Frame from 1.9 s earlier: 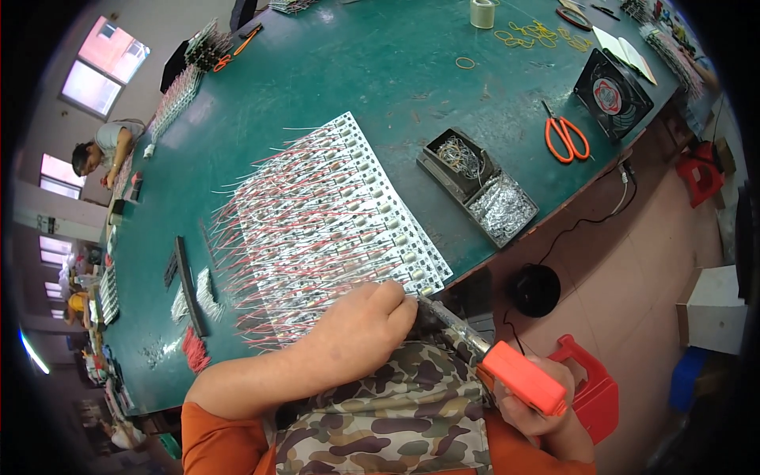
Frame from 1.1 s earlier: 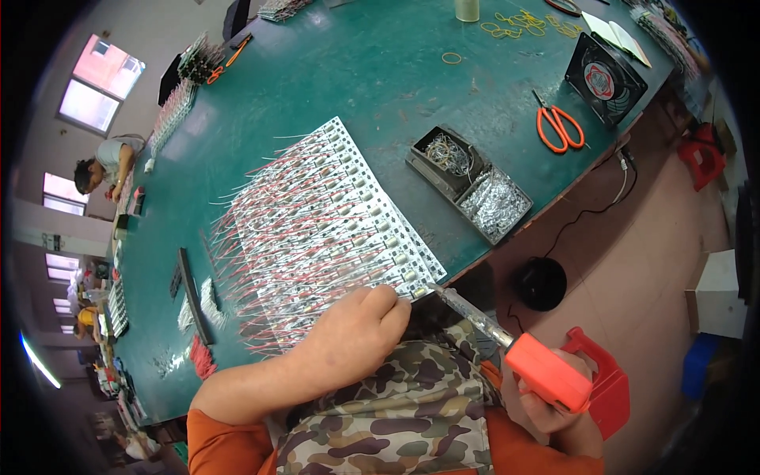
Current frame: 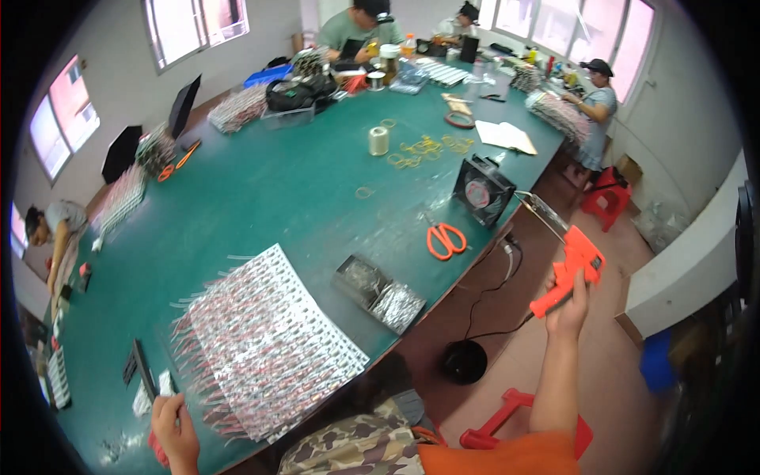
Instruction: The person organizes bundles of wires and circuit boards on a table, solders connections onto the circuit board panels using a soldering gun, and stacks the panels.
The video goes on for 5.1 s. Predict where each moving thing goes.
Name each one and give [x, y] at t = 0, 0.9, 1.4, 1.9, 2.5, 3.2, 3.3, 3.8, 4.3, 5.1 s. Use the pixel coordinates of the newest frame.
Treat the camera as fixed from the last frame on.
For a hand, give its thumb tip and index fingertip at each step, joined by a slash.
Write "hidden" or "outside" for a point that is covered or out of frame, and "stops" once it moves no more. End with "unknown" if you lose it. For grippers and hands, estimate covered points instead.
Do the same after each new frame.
orange soldering gun: [576, 258] [543, 267] [479, 240] [420, 220] [428, 230] stops
dark metal tray with solder scraps: [380, 294] [384, 302] [399, 234] [393, 223] stops
left hand: [183, 406]/[182, 399] [353, 312]/[390, 269] [362, 254]/[373, 226] [219, 342]/[211, 327] [196, 396]/[186, 386] outside outside/[283, 471] [289, 465]/[276, 448] [310, 451]/[286, 420] [295, 417]/[282, 390]
right hand: [581, 269]/[573, 256] [550, 281]/[543, 269] [480, 256]/[479, 241] [422, 221]/[414, 217] [406, 310]/[418, 274] [348, 318]/[357, 294] [358, 316]/[367, 296] [375, 353]/[385, 331] [376, 335]/[388, 339] [401, 311]/[405, 310]

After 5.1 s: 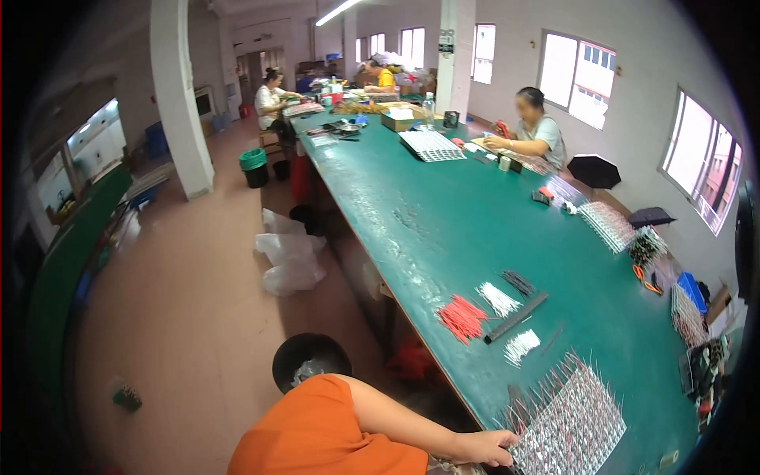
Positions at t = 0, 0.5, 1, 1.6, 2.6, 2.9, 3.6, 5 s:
circuit board panel with red and white wires: [572, 427] [564, 436] [557, 443] [613, 423] [647, 371] [642, 382] [635, 372] [582, 459]
stack of plain white circuit board panels: hidden hidden hidden hidden [642, 382] [635, 388] [627, 375] [642, 376]
left hand: [510, 459]/[518, 439] [497, 474]/[499, 473] [491, 463]/[499, 454] [539, 438]/[558, 417] [488, 432]/[499, 431] [493, 432]/[493, 432] [487, 415]/[490, 415] [504, 393]/[503, 392]
right hand: outside outside outside outside [638, 401]/[631, 408] [667, 412]/[668, 418] [654, 403]/[656, 412] outside

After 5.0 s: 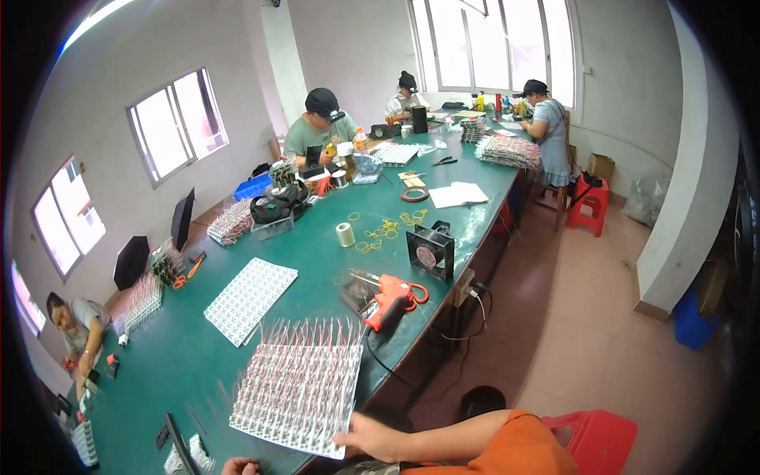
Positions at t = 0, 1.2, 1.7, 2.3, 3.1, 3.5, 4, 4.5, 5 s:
orange soldering gun: [389, 298] [389, 298] [389, 298] [389, 298] [400, 289] [401, 276] [373, 283] [339, 323] [332, 328]
circuit board panel with red and white wires: [297, 392] [284, 404] [292, 400] stops
left hand: [251, 465]/[254, 462] [261, 455]/[249, 442] [273, 453]/[259, 443] [278, 457]/[270, 450] [284, 468]/[280, 460] [289, 473]/[285, 466] [282, 463]/[271, 450] [199, 441]/[196, 434] [192, 440]/[190, 440]
right hand: [331, 434]/[324, 424] [383, 422]/[371, 414] [385, 439]/[369, 434] [396, 314]/[392, 329] [401, 303]/[405, 310] [410, 287]/[412, 292] [397, 302]/[387, 306] [357, 352]/[347, 333] [351, 355]/[341, 338]

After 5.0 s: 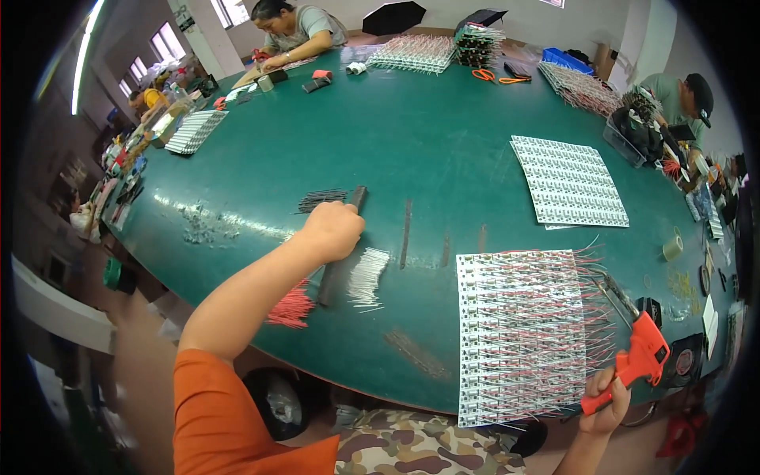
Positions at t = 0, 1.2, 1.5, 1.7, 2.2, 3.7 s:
orange soldering gun: [641, 350] [638, 350] [637, 351] [636, 351] [636, 351] [623, 350]
left hand: [354, 236]/[349, 232] [361, 251]/[365, 249] [357, 248]/[363, 247] [357, 245]/[360, 244] [354, 230]/[355, 227] [451, 297]/[451, 293]
right hand: [619, 381]/[622, 349] [615, 378]/[617, 354] [613, 379]/[615, 353] [613, 379]/[615, 354] [612, 381]/[616, 354] [598, 386]/[600, 356]

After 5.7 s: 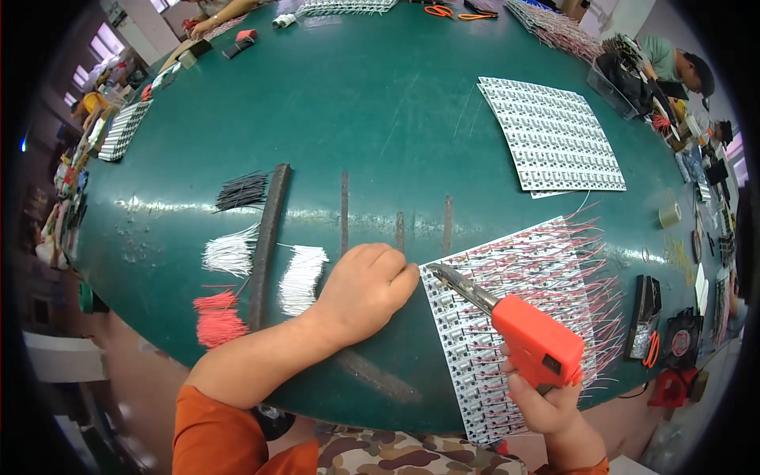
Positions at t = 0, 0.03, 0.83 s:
orange soldering gun: [532, 337] [532, 337] [515, 333]
right hand: [515, 386]/[524, 337] [514, 386]/[522, 337] [497, 373]/[501, 352]

